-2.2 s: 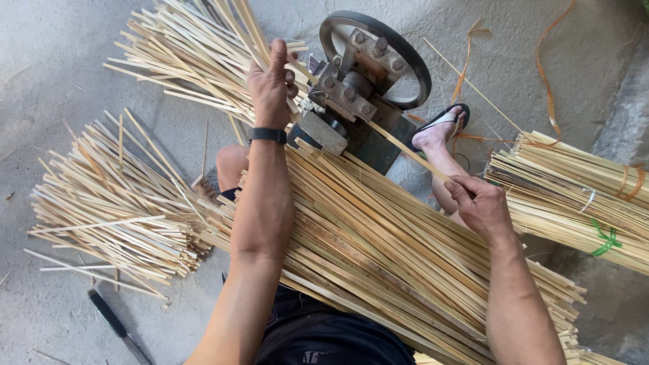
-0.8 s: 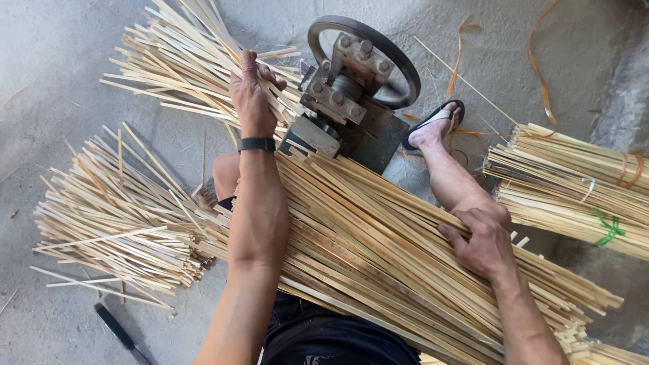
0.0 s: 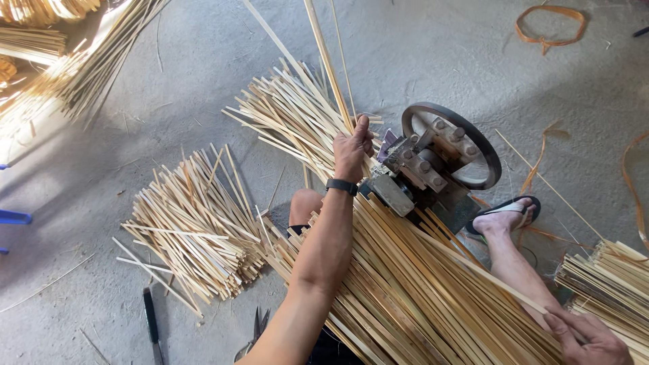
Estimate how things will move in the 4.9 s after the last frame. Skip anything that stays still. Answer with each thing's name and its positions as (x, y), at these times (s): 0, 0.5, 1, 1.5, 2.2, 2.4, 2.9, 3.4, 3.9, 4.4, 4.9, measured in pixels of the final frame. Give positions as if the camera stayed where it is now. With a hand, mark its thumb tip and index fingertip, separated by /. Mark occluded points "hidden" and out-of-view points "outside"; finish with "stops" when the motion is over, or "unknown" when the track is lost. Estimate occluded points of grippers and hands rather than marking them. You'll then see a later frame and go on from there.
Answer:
bunch of thin bamboo strips: (327, 59) (325, 76) (341, 80) (345, 76) (337, 70) (347, 71) (350, 73) (299, 70) (347, 80) (351, 74) (333, 68)
pale bamboo strip: (507, 289) (529, 278) (520, 280) (330, 90) hidden hidden hidden hidden hidden hidden hidden
orange-brown bamboo strip: hidden hidden hidden (503, 289) (499, 263) (484, 238) (317, 69) (313, 58) (355, 72) (364, 67) hidden
pale bamboo strip: hidden hidden hidden hidden hidden hidden (524, 312) (539, 299) (478, 237) (304, 71) hidden
left hand: (362, 118)/(366, 120) (362, 117)/(364, 122) (381, 123)/(373, 120) (371, 118)/(378, 129) (364, 111)/(362, 117) (374, 114)/(373, 116) (367, 112)/(369, 122) (341, 105)/(344, 115) (375, 118)/(370, 119) (368, 115)/(371, 123) (360, 109)/(358, 117)
right hand: (551, 318)/(555, 309) (611, 353)/(614, 353) (546, 314)/(548, 307) (517, 310)/(517, 306) (507, 271)/(509, 265) (498, 253)/(500, 244) (509, 303)/(510, 300) (549, 314)/(545, 308) (503, 267)/(507, 257) (499, 308)/(501, 301) (558, 311)/(559, 309)

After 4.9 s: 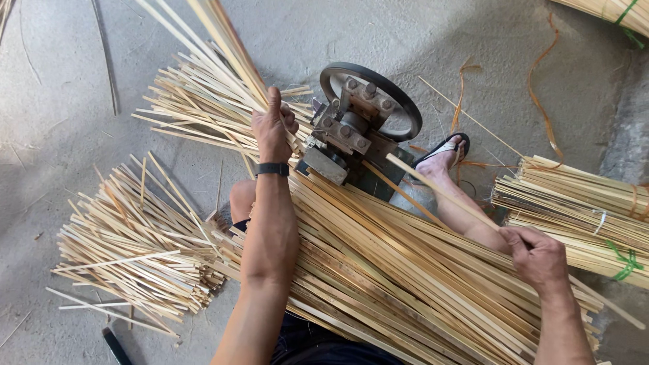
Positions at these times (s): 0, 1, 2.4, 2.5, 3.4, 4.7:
bunch of thin bamboo strips: (231, 53) (241, 56) (254, 65) (245, 60) (237, 62) (219, 58)
pale bamboo strip: (507, 233) (204, 57) hidden hidden hidden hidden
dark bamboo strip: hidden hidden (224, 60) (219, 55) (247, 53) hidden
left hand: (274, 90)/(276, 99) (278, 88)/(282, 96) (280, 89)/(282, 94) (274, 87)/(276, 93) (281, 90)/(270, 87) (268, 88)/(266, 95)
right hand: (502, 231)/(503, 229) (463, 230)/(460, 228) (458, 234)/(461, 223) (457, 237)/(458, 225) (497, 241)/(499, 234) (436, 206)/(442, 195)

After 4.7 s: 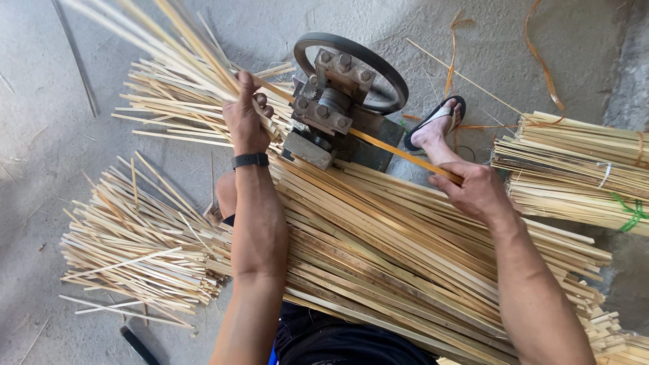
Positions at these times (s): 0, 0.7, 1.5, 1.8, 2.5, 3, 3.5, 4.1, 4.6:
bunch of thin bamboo strips: (188, 49) (186, 49) (218, 47) (175, 52) (225, 53) (183, 55) (208, 55) (196, 56) (185, 55)
orange bamboo strip: (380, 144) (126, 44) hidden hidden hidden hidden hidden hidden hidden
pale bamboo strip: hidden (494, 196) (198, 49) hidden hidden hidden hidden hidden hidden
pale bamboo strip: hidden hidden (466, 195) (486, 190) (266, 92) hidden hidden hidden hidden
pale bamboo strip: hidden hidden hidden hidden hidden (480, 198) (423, 166) hidden hidden
pale bamboo strip: hidden hidden hidden hidden hidden hidden hidden (491, 195) (379, 144)
left hand: (243, 76)/(244, 84) (233, 77)/(241, 83) (253, 75)/(254, 77) (228, 78)/(236, 87) (261, 77)/(258, 79) (235, 78)/(244, 84) (266, 79)/(260, 79) (247, 77)/(250, 77) (250, 77)/(249, 75)
right hand: (432, 184)/(438, 172) (486, 195)/(486, 188) (462, 199)/(460, 192) (470, 185)/(469, 176) (459, 209)/(459, 200) (487, 205)/(485, 198) (449, 188)/(454, 175) (483, 196)/(483, 189) (448, 202)/(454, 191)

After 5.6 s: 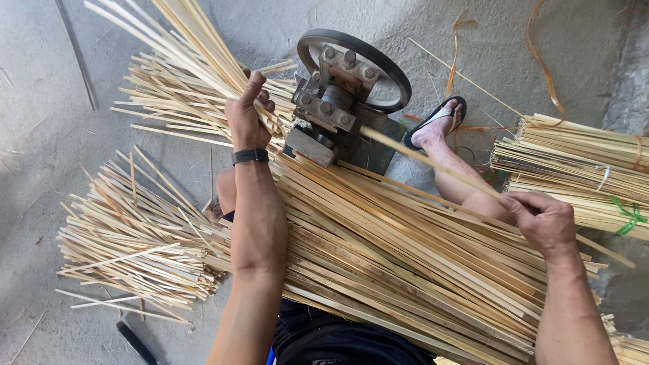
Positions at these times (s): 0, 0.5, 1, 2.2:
bunch of thin bamboo strips: (208, 49) (225, 43) (214, 35) (213, 36)
pale bamboo strip: (497, 196) (368, 137) (148, 32) hidden
pale bamboo strip: hidden hidden (471, 208) (489, 206)
left hand: (257, 75)/(250, 71) (273, 75)/(267, 73) (258, 71)/(257, 70) (254, 73)/(256, 74)
right hand: (501, 201)/(503, 195) (455, 209)/(464, 195) (463, 209)/(464, 204) (498, 210)/(498, 206)

